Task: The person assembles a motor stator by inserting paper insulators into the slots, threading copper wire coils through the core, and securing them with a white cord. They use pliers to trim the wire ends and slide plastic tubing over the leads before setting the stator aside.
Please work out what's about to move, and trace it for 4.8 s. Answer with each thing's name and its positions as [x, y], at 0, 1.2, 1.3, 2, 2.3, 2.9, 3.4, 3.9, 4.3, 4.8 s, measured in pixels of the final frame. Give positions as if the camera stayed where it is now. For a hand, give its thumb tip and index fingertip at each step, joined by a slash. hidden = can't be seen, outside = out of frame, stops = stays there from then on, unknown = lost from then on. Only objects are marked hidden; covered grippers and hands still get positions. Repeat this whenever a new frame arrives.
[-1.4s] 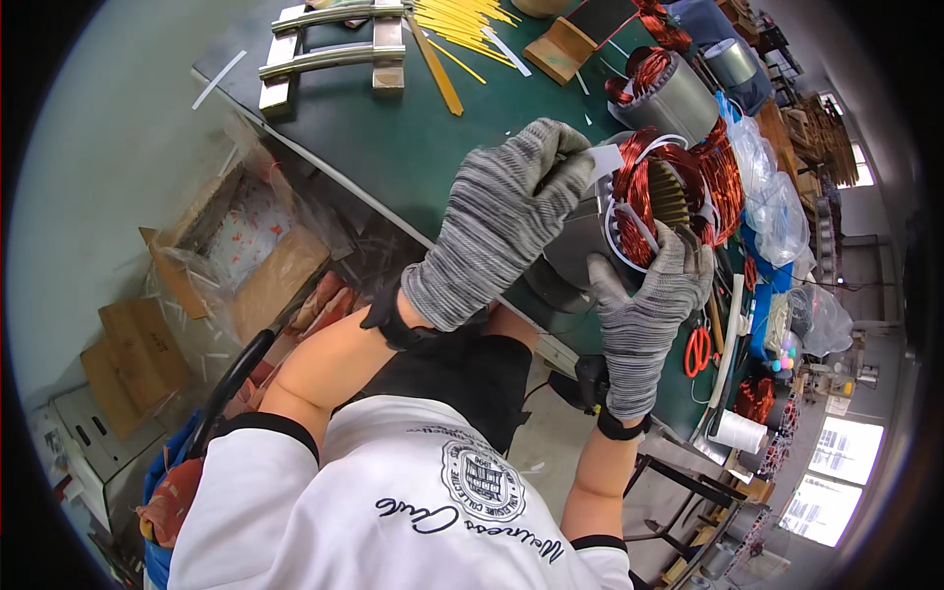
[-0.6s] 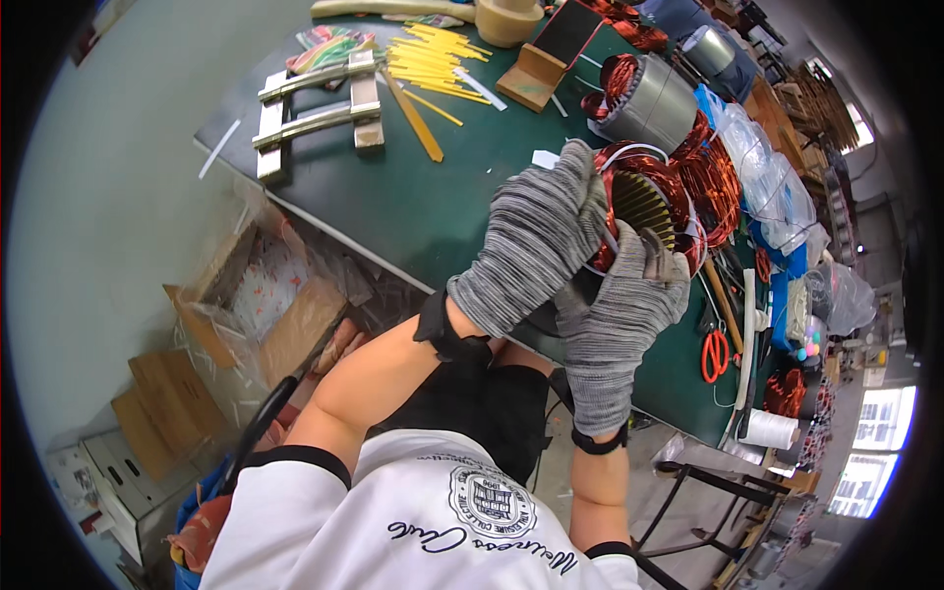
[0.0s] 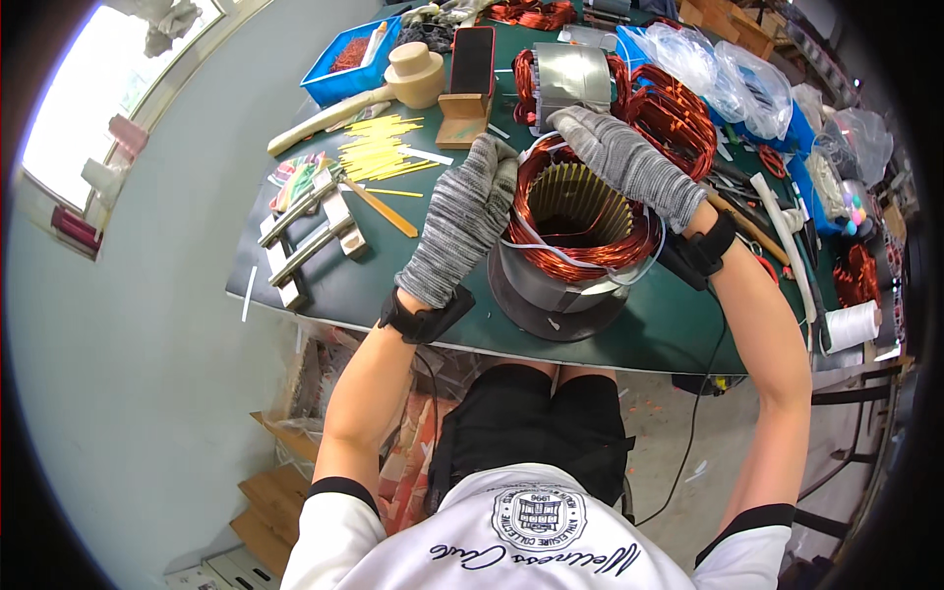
left hand: [514, 162]/[509, 157] [522, 146]/[528, 135] [528, 148]/[536, 139] [514, 151]/[515, 147] [512, 148]/[511, 141] [459, 164]/[468, 159] [281, 111]/[329, 99] [567, 134]/[568, 132] [560, 141]/[563, 140] [550, 157]/[559, 134]
right hand: [574, 139]/[559, 122] [560, 143]/[536, 124] [569, 143]/[541, 121] [569, 142]/[548, 121] [572, 143]/[555, 123] [644, 155]/[635, 133] [673, 243]/[660, 230] [595, 142]/[597, 136] [617, 142]/[611, 133] [723, 256]/[729, 250]

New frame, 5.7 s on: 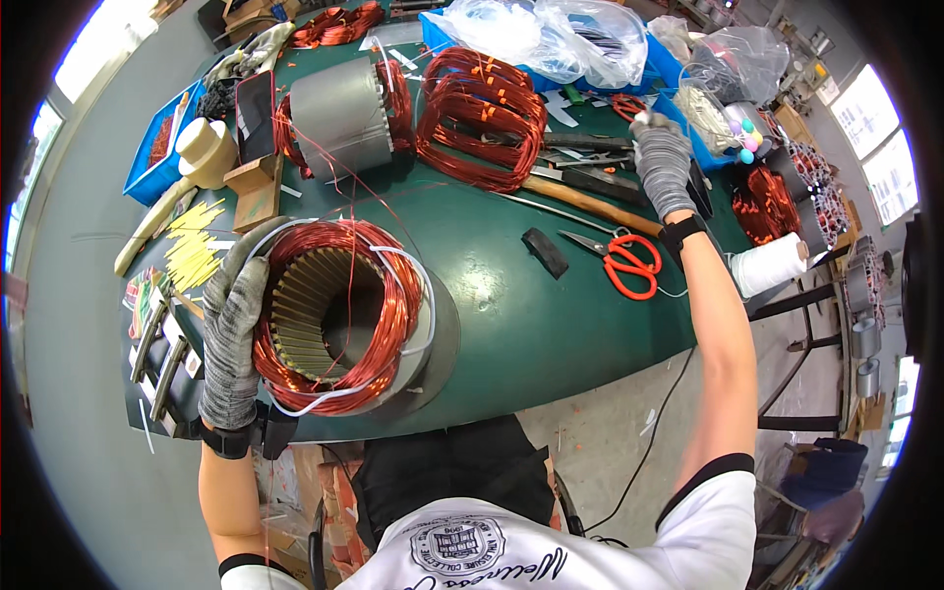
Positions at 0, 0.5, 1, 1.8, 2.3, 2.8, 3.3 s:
black-handled pliers: hidden hidden hidden [278, 227] [251, 249] [282, 233] [251, 269]
long white plastic handle: [690, 206] [669, 250] [662, 232] stops
left hand: [255, 258]/[283, 226] [256, 272]/[284, 236] [277, 240]/[317, 212] [293, 212]/[337, 195] [289, 223]/[332, 214] [290, 222]/[326, 208] [277, 227]/[317, 201]
right hand: [644, 144]/[645, 118] [631, 160]/[633, 146] [661, 142]/[668, 136] [318, 162]/[311, 147] [260, 196]/[264, 158] [326, 172]/[321, 162] [276, 225]/[281, 205]

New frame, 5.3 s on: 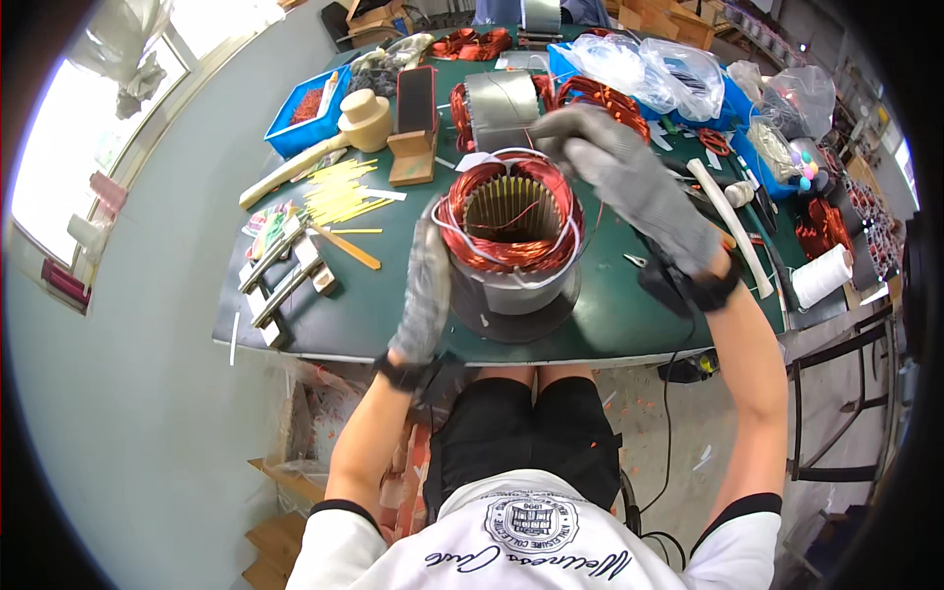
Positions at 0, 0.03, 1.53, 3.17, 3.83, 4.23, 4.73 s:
left hand: [436, 227]/[450, 207] [440, 237]/[447, 216] [458, 172]/[463, 169] [454, 188]/[460, 177] [496, 159]/[499, 153] [482, 150]/[486, 157] [464, 163]/[488, 158]
right hand: [583, 162]/[553, 150] [564, 152]/[533, 141] [508, 129]/[498, 107] [498, 156]/[481, 157] [532, 138]/[526, 133] [531, 169]/[521, 146] [519, 169]/[502, 156]

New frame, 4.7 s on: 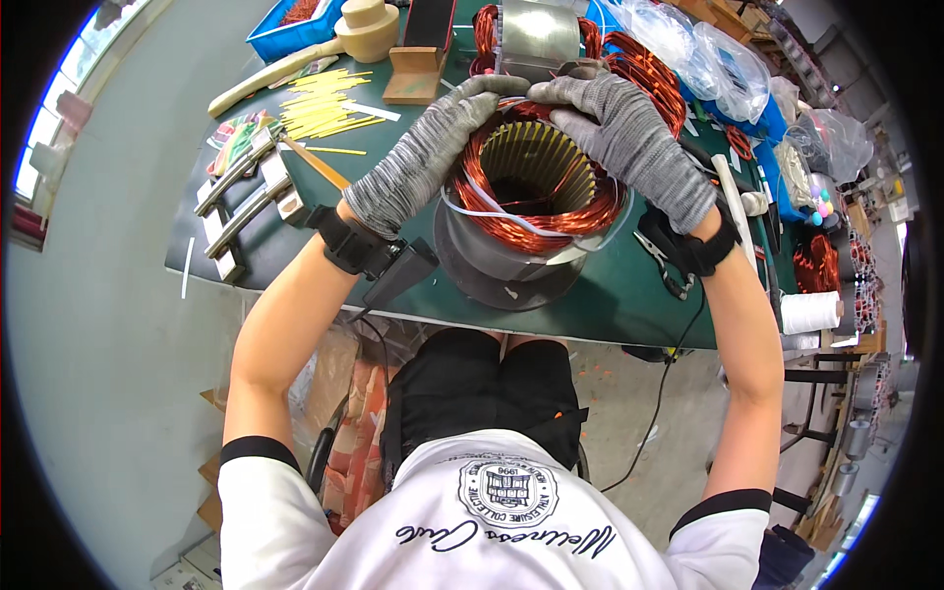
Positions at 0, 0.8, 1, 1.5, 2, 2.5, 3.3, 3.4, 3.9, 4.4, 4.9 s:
stator with copper windings and white sleeves: [531, 187] [525, 198] [530, 199] [527, 198] [527, 198] [537, 199] [538, 198] [537, 203] [536, 201] [536, 206] [545, 208]
left hand: [498, 95]/[524, 95] [488, 145]/[498, 75] [493, 151]/[495, 77] [377, 30]/outside [413, 229]/[418, 192] [469, 160]/[472, 116] [501, 98]/[510, 92] [502, 101]/[513, 87] [496, 99]/[507, 95] [494, 116]/[518, 105] [491, 145]/[494, 104]
right hand: [556, 116]/[539, 96] [548, 120]/[547, 87] [536, 114]/[527, 70] unknown

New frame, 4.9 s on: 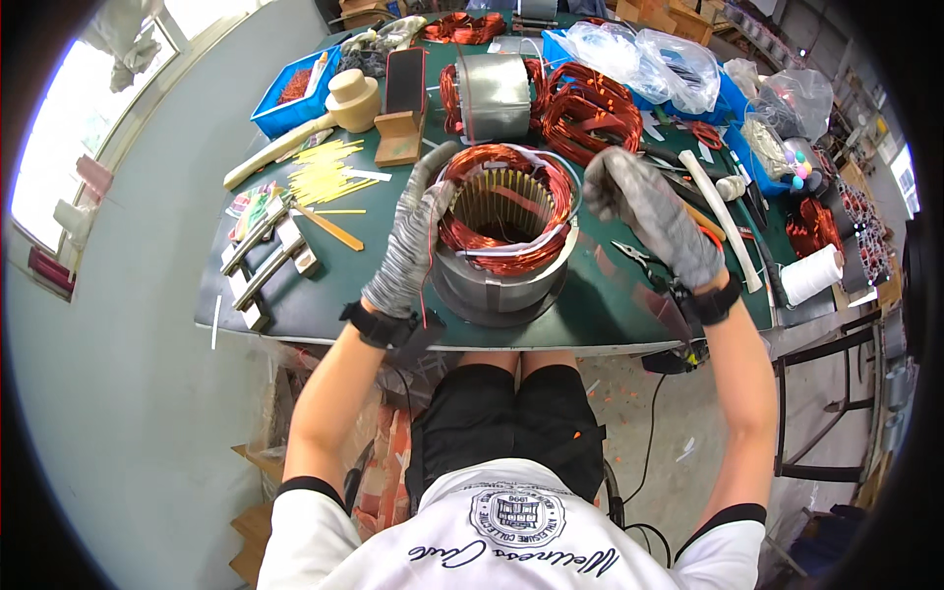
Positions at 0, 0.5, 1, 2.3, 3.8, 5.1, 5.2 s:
stator with copper windings and white sleeves: [503, 224] [504, 218] [507, 215] [507, 214] [506, 210] [520, 208] [518, 209]
left hand: [450, 182]/[453, 150] [393, 198]/[422, 184] [469, 146]/[471, 138] [446, 171]/[464, 151] [537, 250]/[515, 214] [534, 248]/[509, 204] [534, 243]/[508, 205]
right hand: [610, 166]/[586, 178] [536, 177]/[544, 149] [535, 174]/[512, 146] [513, 162]/[489, 132] [639, 184]/[606, 177] unknown

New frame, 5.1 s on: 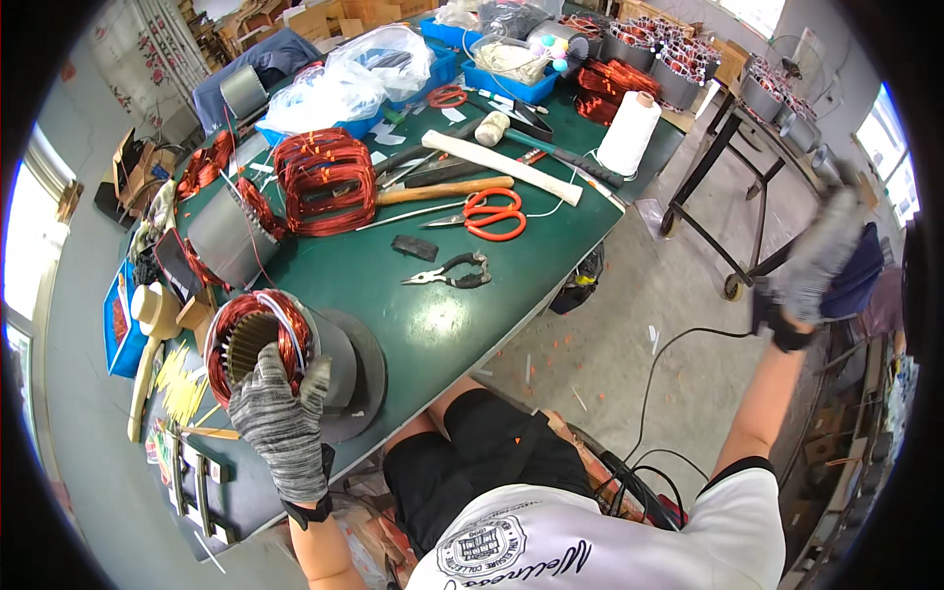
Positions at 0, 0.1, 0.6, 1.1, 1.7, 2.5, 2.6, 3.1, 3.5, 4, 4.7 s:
stator with copper windings and white sleeves: [277, 354] [276, 357] [280, 367] [278, 373] [292, 385] [294, 405] [296, 405] [300, 402] [305, 388] [297, 327] [297, 327]
thin white plastic tubing: hidden hidden hidden hidden hidden hidden hidden hidden hidden [385, 304] [364, 257]
left hand: [321, 366]/[274, 351] [317, 362]/[273, 352] [312, 356]/[278, 357] [313, 359]/[277, 356] [325, 378]/[285, 362] [331, 367]/[290, 356] [331, 367]/[290, 355] [329, 364]/[286, 351] [334, 368]/[287, 357] [326, 378]/[286, 361] [434, 505]/[427, 507]
right hand: [827, 192]/[825, 169] [722, 198]/[723, 174] [857, 105]/[849, 87] outside [345, 107]/[346, 108] [341, 97]/[350, 99] [343, 98]/[353, 100] [354, 102]/[357, 99] [345, 83]/[344, 88] [401, 305]/[403, 295] [398, 263]/[396, 261]

